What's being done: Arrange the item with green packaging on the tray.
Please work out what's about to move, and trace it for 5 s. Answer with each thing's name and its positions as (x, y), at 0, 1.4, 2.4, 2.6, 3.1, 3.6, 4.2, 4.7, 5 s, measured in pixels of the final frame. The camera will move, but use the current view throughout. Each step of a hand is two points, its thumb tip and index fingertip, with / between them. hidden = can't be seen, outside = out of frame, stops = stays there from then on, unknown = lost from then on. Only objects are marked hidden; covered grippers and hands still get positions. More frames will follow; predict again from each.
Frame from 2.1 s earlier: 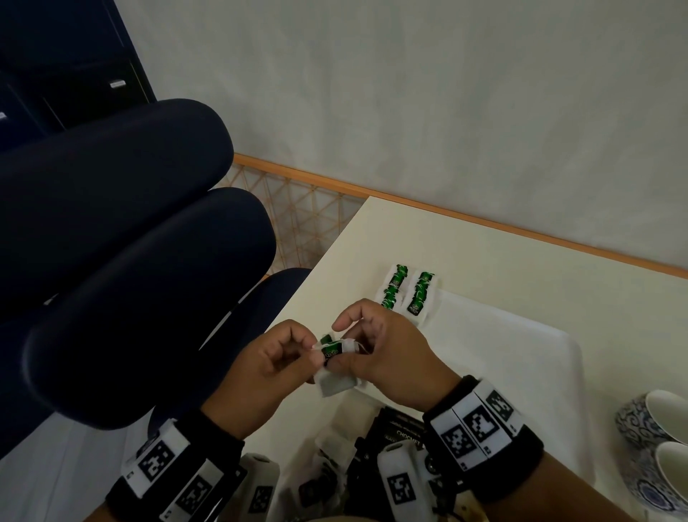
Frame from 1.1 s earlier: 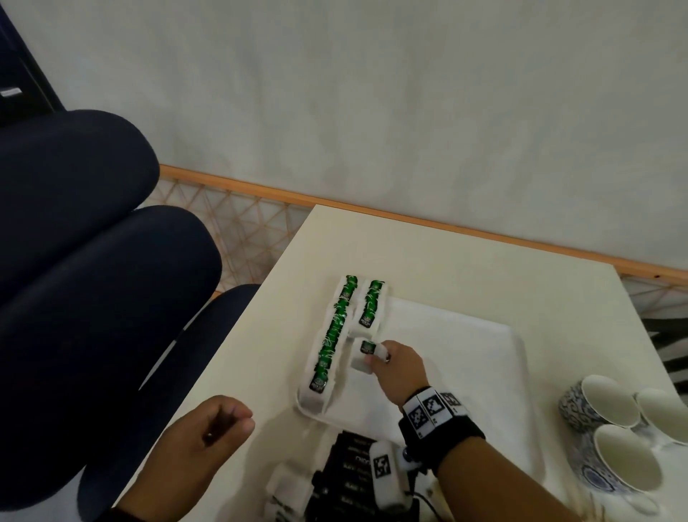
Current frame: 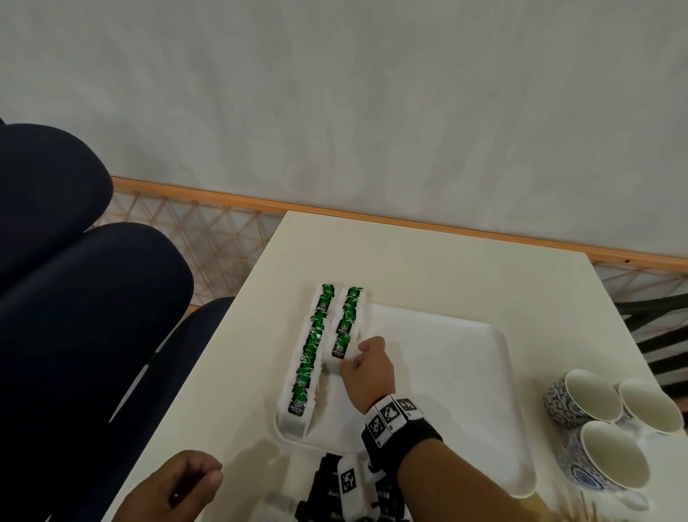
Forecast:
white tea bags with green tags: hidden outside outside outside outside (224, 521) (284, 488) (305, 497) (304, 497)
left hand: (225, 492)/(219, 479) outside outside outside (232, 513)/(235, 483) (214, 478)/(227, 489) outside outside outside
right hand: (348, 360)/(360, 348) outside/(252, 502) outside/(256, 517) outside (223, 521)/(222, 490) (237, 501)/(240, 496) (294, 465)/(303, 469) (313, 474)/(299, 467) (319, 473)/(310, 478)

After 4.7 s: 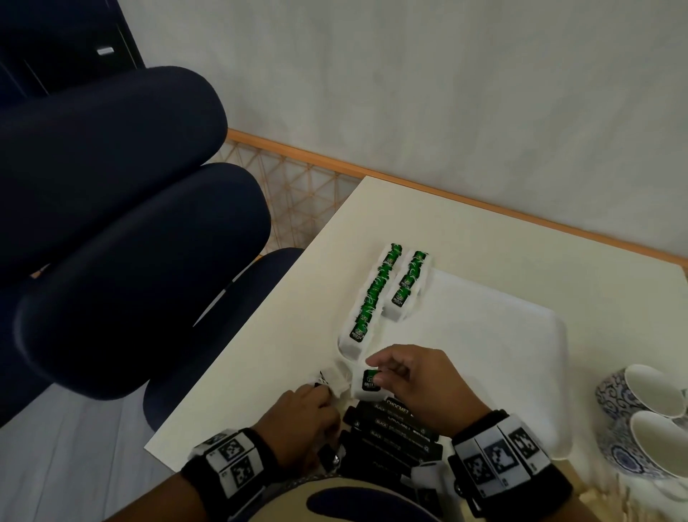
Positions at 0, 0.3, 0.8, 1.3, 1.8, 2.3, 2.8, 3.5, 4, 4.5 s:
white tea bags with green tags: (369, 384) (369, 384) (364, 395) (344, 379) (349, 387) (400, 318) (395, 307) stops
white tea bag with green tag: hidden (325, 410) (313, 400) (335, 371) hidden hidden hidden hidden hidden hidden
left hand: (323, 459)/(331, 434) (317, 452)/(319, 441) (316, 399)/(314, 398) (332, 358)/(340, 327) (338, 384)/(348, 346) (311, 386)/(314, 356) (305, 390)/(308, 358) (302, 395)/(305, 365) (319, 395)/(323, 355) (316, 396)/(325, 367)
right hand: (374, 374)/(364, 365) (379, 375)/(372, 376) (367, 380)/(360, 375) (341, 360)/(340, 361) (345, 400)/(366, 399) (404, 323)/(413, 336) (397, 312)/(403, 312) (386, 331)/(407, 311) (373, 345)/(380, 339) (323, 419)/(333, 375)

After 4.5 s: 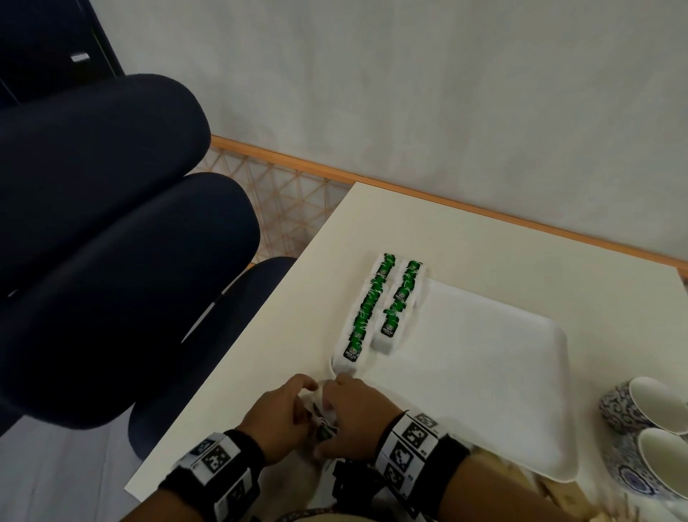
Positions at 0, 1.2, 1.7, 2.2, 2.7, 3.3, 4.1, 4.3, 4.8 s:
white tea bags with green tags: (318, 410) (316, 404) (302, 403) (308, 395) (320, 392) (344, 367) (374, 374) (358, 385) (341, 390)
white tea bag with green tag: hidden hidden hidden hidden hidden hidden (320, 388) (324, 374) (333, 384)
left hand: (309, 423)/(318, 391) (308, 394)/(299, 400) (309, 383)/(314, 385) (298, 368)/(312, 378) (313, 371)/(316, 393) (291, 379)/(307, 381) (322, 388)/(313, 392) (315, 372)/(307, 365) (332, 367)/(341, 343)
right hand: (317, 450)/(327, 400) (322, 394)/(332, 391) (317, 399)/(325, 401) (318, 401)/(319, 385) (326, 379)/(326, 361) (351, 359)/(357, 363) (383, 372)/(389, 377) (364, 381)/(368, 380) (345, 375)/(347, 376)

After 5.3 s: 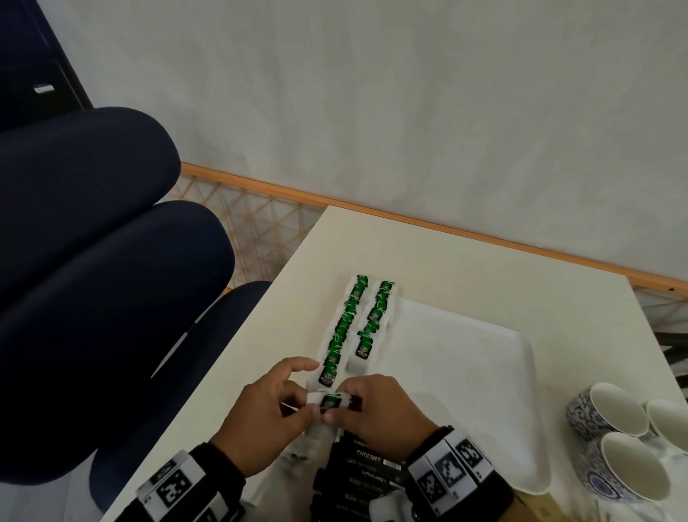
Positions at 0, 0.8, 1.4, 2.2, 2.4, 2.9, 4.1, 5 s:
white tea bags with green tags: (330, 409) (357, 372) (358, 373) (359, 367) stops
white tea bags with green tags: (297, 457) (297, 457) (295, 445) (298, 429) (299, 415) (303, 415) (302, 417) (317, 393)
left hand: (317, 409)/(321, 370) (278, 418)/(282, 396) (275, 474)/(298, 419) (301, 434)/(287, 438) (305, 412)/(292, 416) (305, 409)/(294, 403) (293, 383)/(270, 384) (304, 379)/(307, 372)
right hand: (326, 413)/(336, 418) (361, 370)/(366, 364) (357, 374)/(376, 343) (316, 430)/(314, 399) (305, 424)/(312, 401) (311, 415)/(321, 377) (321, 426)/(327, 416) (321, 375)/(322, 368)

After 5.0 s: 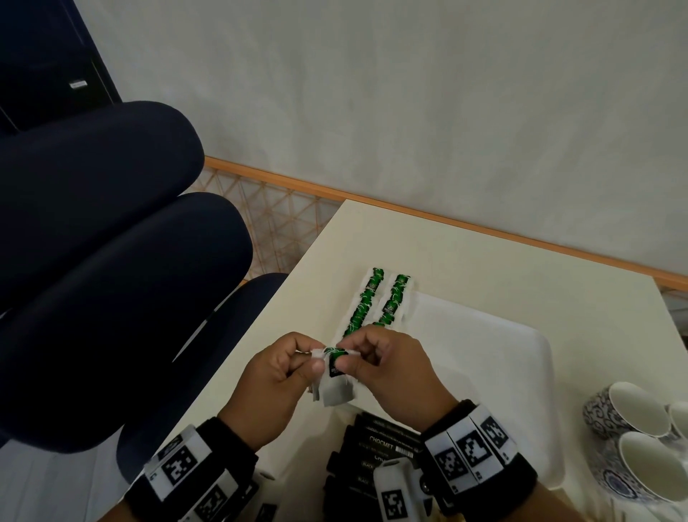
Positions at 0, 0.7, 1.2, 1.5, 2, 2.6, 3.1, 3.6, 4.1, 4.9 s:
white tea bags with green tags: (335, 375) (372, 389) (369, 382) (364, 385) stops
left hand: (322, 362)/(324, 356) (331, 390)/(340, 378) (316, 389)/(323, 376) (326, 395)/(320, 355) (327, 392)/(323, 347) (339, 352)/(334, 325) (353, 312)/(346, 298) (355, 296)/(351, 286) (363, 280)/(359, 272) (335, 416)/(340, 400)
right hand: (338, 359)/(340, 352) (376, 389)/(385, 403) (369, 379)/(378, 389) (368, 389)/(380, 364) (376, 381)/(392, 356) (386, 341)/(412, 321) (406, 308)/(422, 301) (413, 296)/(426, 295) (419, 280)/(431, 280) (407, 423)/(409, 405)

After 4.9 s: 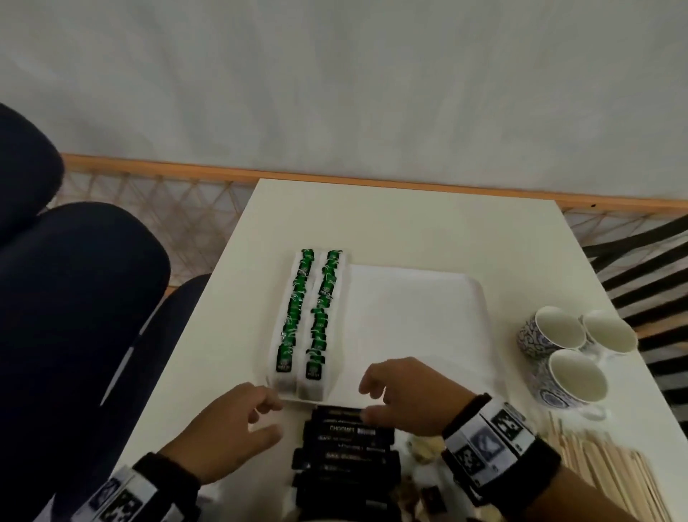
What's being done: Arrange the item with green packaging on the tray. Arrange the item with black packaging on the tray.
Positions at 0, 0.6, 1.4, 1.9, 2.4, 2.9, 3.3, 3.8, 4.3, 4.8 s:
bunch of black coffee sachets: (342, 497) (342, 497) outside (307, 521) (306, 520) (303, 434) (293, 357) (315, 349) (304, 346) (308, 339)
black coffee sachet: hidden hidden hidden hidden hidden hidden hidden (330, 320) (383, 283) (380, 274)
left hand: (284, 427)/(286, 408) outside/(274, 512) outside unknown
right hand: (359, 411)/(360, 389) outside/(323, 489) outside unknown

